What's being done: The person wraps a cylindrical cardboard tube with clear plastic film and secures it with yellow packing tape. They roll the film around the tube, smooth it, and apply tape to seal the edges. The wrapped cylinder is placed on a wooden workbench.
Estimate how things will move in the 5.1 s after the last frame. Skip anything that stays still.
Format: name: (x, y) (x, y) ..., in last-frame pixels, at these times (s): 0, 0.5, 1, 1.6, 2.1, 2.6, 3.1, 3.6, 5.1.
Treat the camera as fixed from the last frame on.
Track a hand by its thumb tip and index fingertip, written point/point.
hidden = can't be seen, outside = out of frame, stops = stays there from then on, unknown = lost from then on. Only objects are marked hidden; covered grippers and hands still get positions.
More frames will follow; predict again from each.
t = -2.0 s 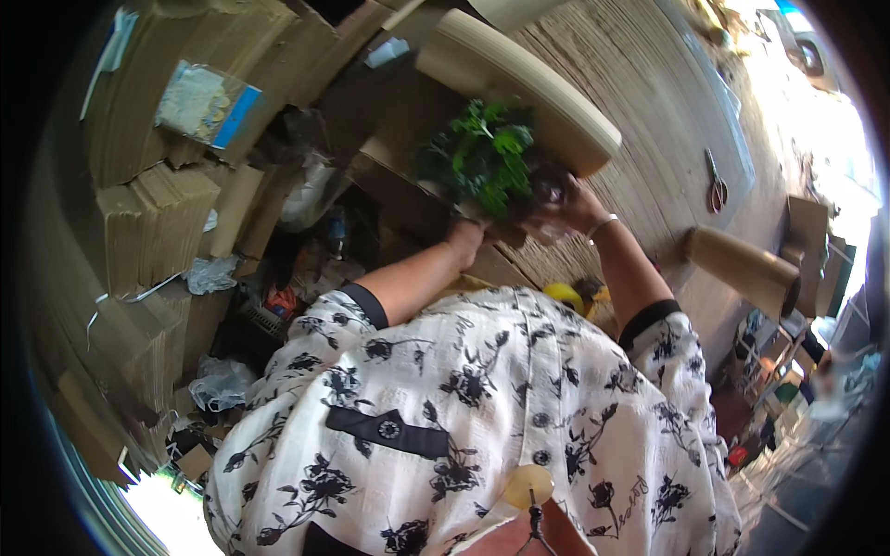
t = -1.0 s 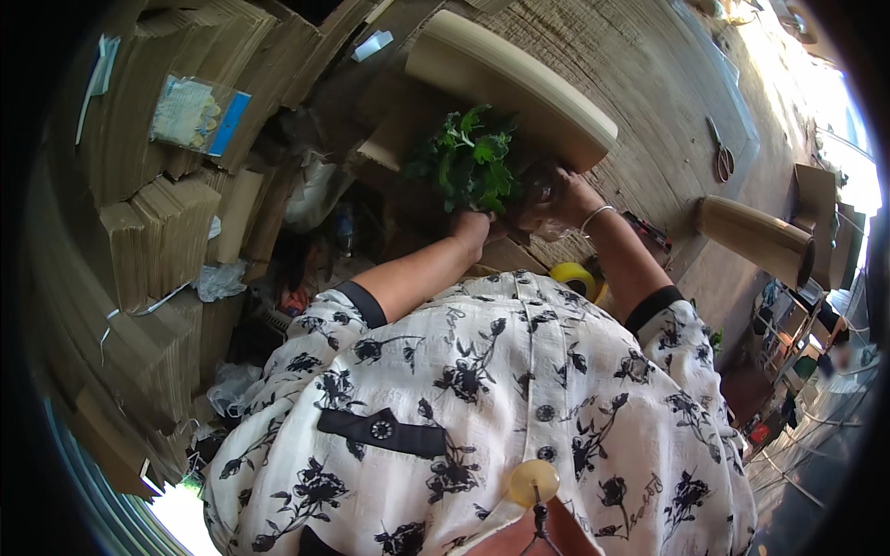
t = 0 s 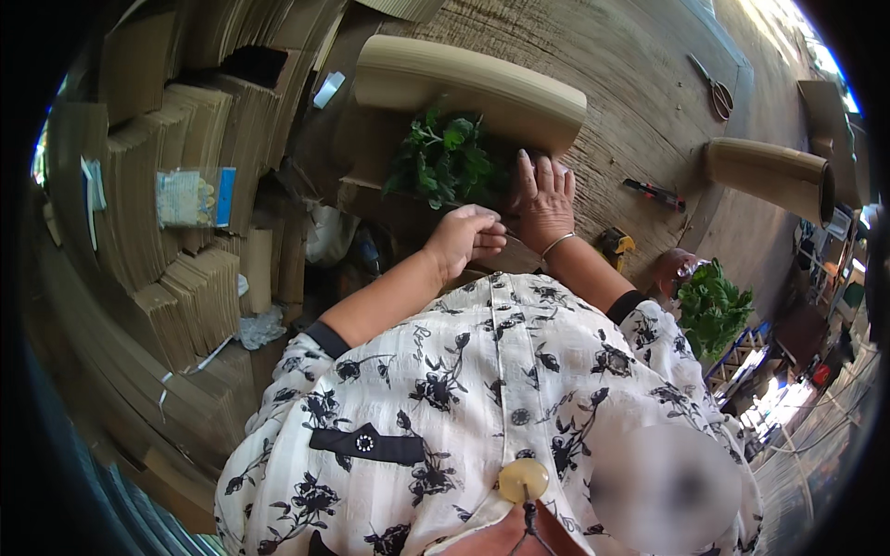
leafy plant in a plastic-wrapped red pot: (459, 167) (500, 148) (443, 94) hidden hidden (571, 105) (568, 93) (565, 81) hidden
curled corrugated cardboard sheet: (466, 97) (493, 56) (481, 42) (487, 25) (484, 11) (487, 14) (488, 2) outside (520, 23)
corrugated cardboard wrapping tube: hidden hidden (443, 136) (455, 109) (444, 82) (448, 83) (453, 75) (474, 61) (475, 98)
left hand: (493, 212)/(499, 210) (531, 109)/(540, 95) (506, 138)/(518, 110) (507, 94)/(477, 93) (500, 95)/(521, 80) (499, 131)/(530, 81) (504, 103)/(513, 73) (511, 98)/(522, 60) (526, 131)/(542, 98)
right hand: (509, 210)/(524, 152) (523, 185)/(537, 120) (519, 141)/(523, 120) (526, 149)/(537, 96) (524, 142)/(535, 81) (531, 128)/(537, 87) (525, 118)/(534, 67) (542, 87)/(579, 73) (544, 151)/(551, 95)

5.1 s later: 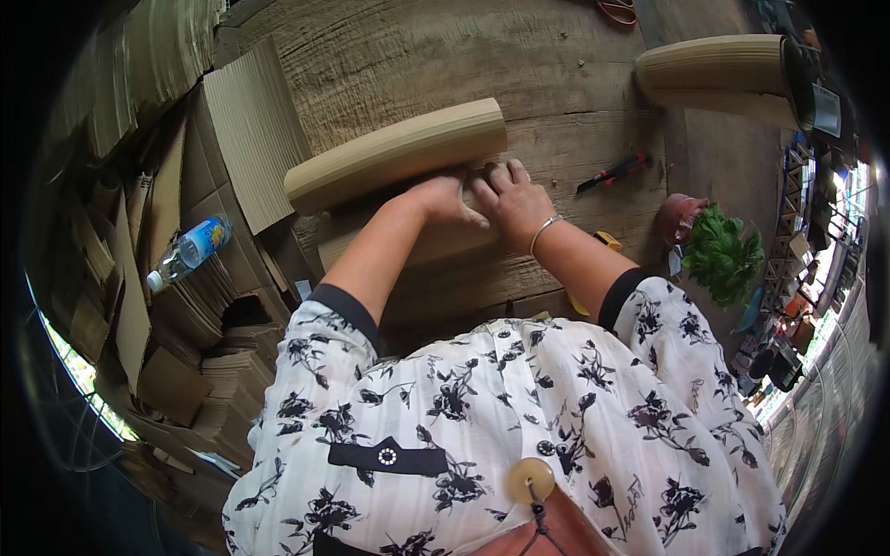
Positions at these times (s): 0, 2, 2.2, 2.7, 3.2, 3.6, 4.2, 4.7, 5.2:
leafy plant in a plastic-wrapped red pot: hidden (526, 164) (518, 202) (508, 140) (514, 140) (489, 137) (510, 220) (536, 228) (538, 235)
curled corrugated cardboard sheet: (396, 157) (421, 142) (435, 173) (450, 97) (460, 97) (429, 99) (413, 202) (425, 206) (422, 169)
corrugated cardboard wrapping tube: (421, 236) (451, 199) (472, 223) (462, 158) (466, 155) (443, 157) (445, 250) (447, 268) (425, 225)
left hand: (479, 235)/(472, 175) (482, 222)/(468, 153) (485, 248)/(476, 193) (466, 180)/(463, 134) (478, 172)/(471, 132) (431, 173)/(432, 135) (462, 260)/(449, 206) (491, 274)/(481, 225) (492, 245)/(478, 185)
right hand: (505, 233)/(476, 179) (501, 211)/(522, 174) (502, 236)/(525, 204) (517, 272)/(531, 239) (519, 276)/(525, 255) (507, 284)/(510, 271) (489, 295)/(481, 271) (502, 265)/(493, 247) (511, 238)/(490, 177)

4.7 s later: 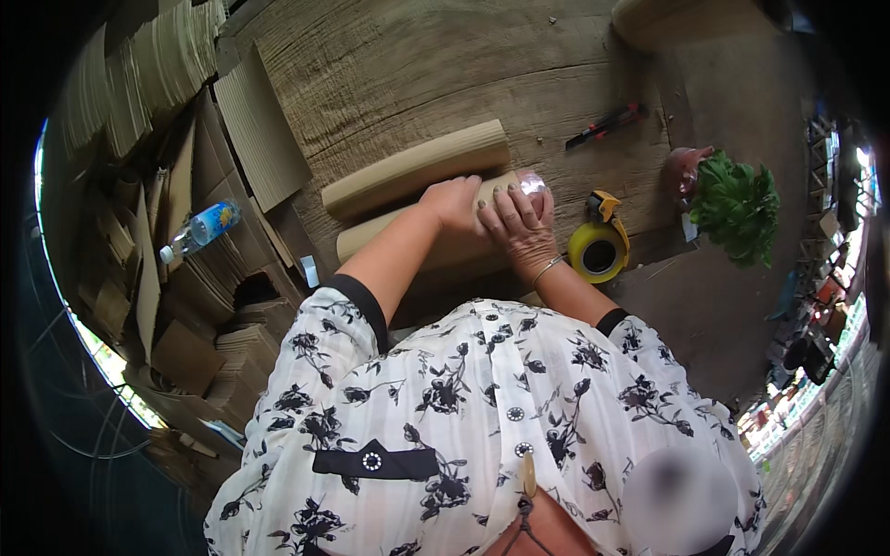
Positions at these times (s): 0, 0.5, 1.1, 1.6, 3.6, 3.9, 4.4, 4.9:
leafy plant in a plastic-wrapped red pot: (530, 188) (532, 195) (535, 205) hidden hidden hidden hidden (580, 219)
curled corrugated cardboard sheet: (414, 168) (396, 137) (434, 183) (426, 181) (469, 80) (496, 83) (461, 137) (425, 184)
corrugated cardboard wrapping tube: (438, 231) (416, 188) (444, 226) (427, 223) (540, 146) (554, 159) (506, 207) (465, 237)
red and black utility knife: (605, 125) (605, 125) (605, 125) (605, 125) (438, 174) (444, 184) (416, 216) (453, 208)
left hand: (484, 236)/(474, 189) (483, 206)/(466, 146) (483, 245)/(466, 192) (476, 243)/(466, 180) (608, 116)/(597, 91) (634, 145)/(629, 126) (572, 175)/(566, 153) (535, 237)/(533, 198)
right hand: (495, 228)/(483, 206) (502, 197)/(481, 140) (523, 243)/(539, 186) (505, 222)/(487, 173) (473, 167)/(458, 150) (483, 182)/(456, 162) (454, 196)/(427, 193) (489, 194)/(458, 189)

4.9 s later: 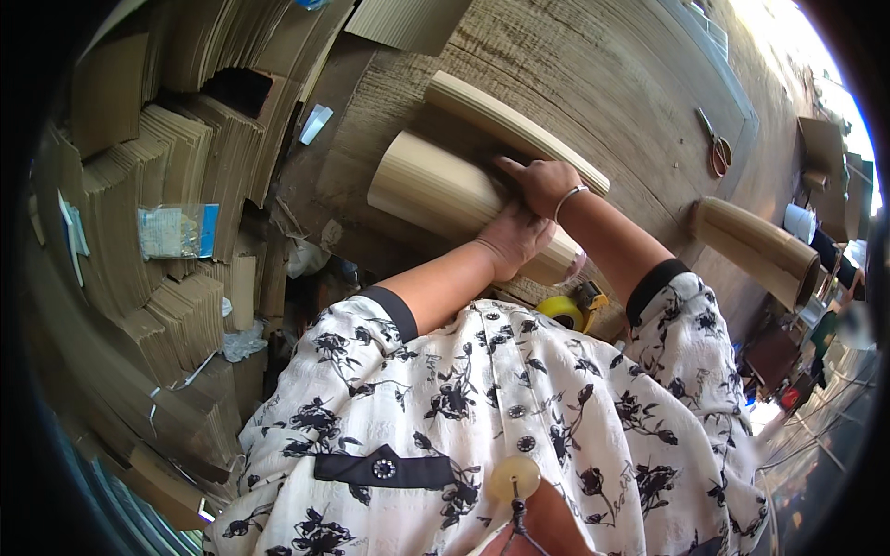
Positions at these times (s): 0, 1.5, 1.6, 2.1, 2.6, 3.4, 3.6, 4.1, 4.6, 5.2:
leafy plant in a plastic-wrapped red pot: (574, 264) (549, 229) (548, 230) (549, 226) (549, 223) (533, 193) (530, 196) (526, 172) (524, 158) (526, 175)
curled corrugated cardboard sheet: (515, 131) (600, 46) (621, 70) (703, 92) stops
corrugated cardboard wrapping tube: (462, 203) (449, 190) (450, 191) (454, 183) (454, 201) (467, 178) (464, 189) (443, 198) (462, 201) (459, 200)
red and black utility knife: (503, 170) (616, 186) stops
left hand: (523, 251)/(550, 219) (489, 243)/(518, 195) (488, 240)/(518, 192) (508, 175)/(518, 159) (515, 186)/(522, 189) (492, 193)/(525, 151) (481, 209)/(521, 155) (487, 175)/(494, 146) (487, 178)/(488, 154) (495, 178)/(491, 156)
right hand: (524, 186)/(499, 160) (625, 138)/(652, 123) (582, 182)/(615, 143) (510, 236)/(531, 179) (512, 234)/(523, 202) (490, 223)/(516, 223) (511, 203)/(523, 205) (532, 200)/(544, 191) (541, 164)/(538, 156) (539, 206)/(531, 209)

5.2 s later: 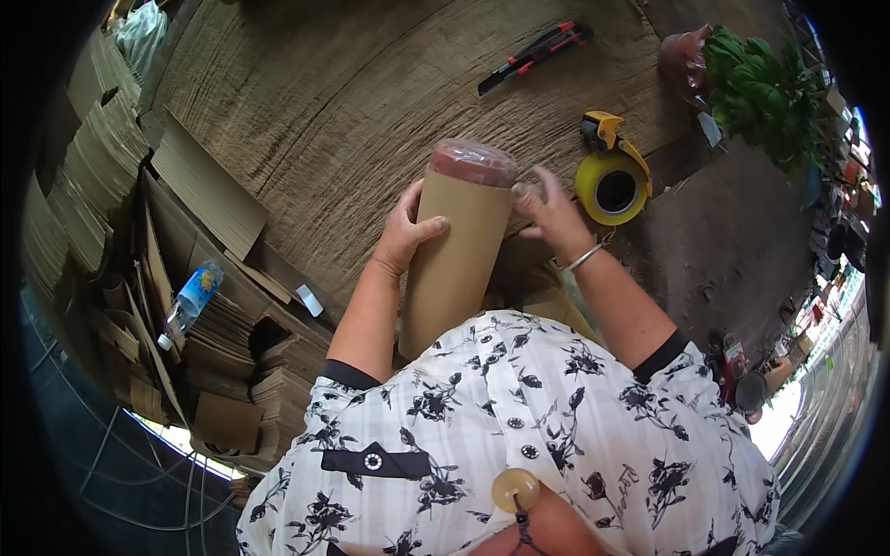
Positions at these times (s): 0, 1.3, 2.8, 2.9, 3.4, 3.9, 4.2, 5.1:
leafy plant in a plastic-wrapped red pot: (473, 161) (509, 190) (508, 211) (500, 207) (525, 213) (529, 201) hidden hidden
corrugated cardboard wrapping tube: (453, 257) (437, 262) (428, 269) (433, 277) (453, 279) (457, 276) (460, 272) (461, 267)
yellow tape dispenser with tape roll: (612, 178) (612, 178) (620, 180) (602, 173) (612, 295) (556, 271) (555, 265) (546, 268)
left hand: (445, 221)/(441, 179) (499, 254)/(470, 197) (481, 269)/(463, 206) (485, 265)/(455, 207) (509, 259)/(488, 217) (539, 253)/(529, 218) (544, 254)/(534, 225) (538, 252)/(530, 210)
right hand: (507, 182)/(523, 162) (508, 200)/(546, 157) (601, 161)/(627, 120) (602, 163)/(620, 127) (621, 276)/(621, 220) (561, 242)/(561, 189) (550, 229)/(556, 179) (547, 248)/(549, 176)

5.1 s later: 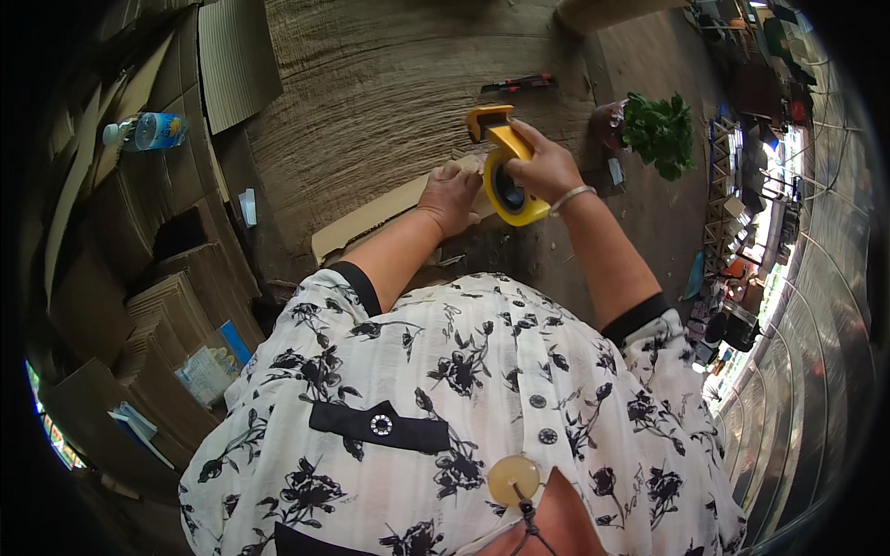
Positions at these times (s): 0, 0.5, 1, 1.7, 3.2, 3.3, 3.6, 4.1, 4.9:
leafy plant in a plastic-wrapped red pot: hidden (481, 160) (461, 157) (452, 123) (405, 7) (436, 26) (413, 20) (419, 18) (408, 17)
corrugated cardboard wrapping tube: (398, 215) (390, 214) (371, 204) (384, 170) (338, 96) (370, 112) (341, 99) (346, 103) (335, 105)
yellow tape dispenser with tape roll: (512, 175) (502, 225) (516, 253) (487, 196) (406, 47) (455, 61) (444, 55) (449, 54) (458, 57)
left hand: (470, 217)/(479, 170) (467, 208)/(470, 156) (449, 205)/(449, 139) (436, 139)/(431, 105) (432, 26)/(423, 29) (425, 25)/(413, 17) outside/(405, 12) outside/(411, 10) (406, 16)/(394, 5)
right hand: (508, 171)/(516, 129) (491, 239)/(504, 195) (505, 268)/(518, 221) (475, 226)/(485, 186) (389, 80)/(400, 41) (435, 83)/(445, 54) (426, 68)/(434, 50) (427, 72)/(437, 50) (438, 75)/(447, 54)

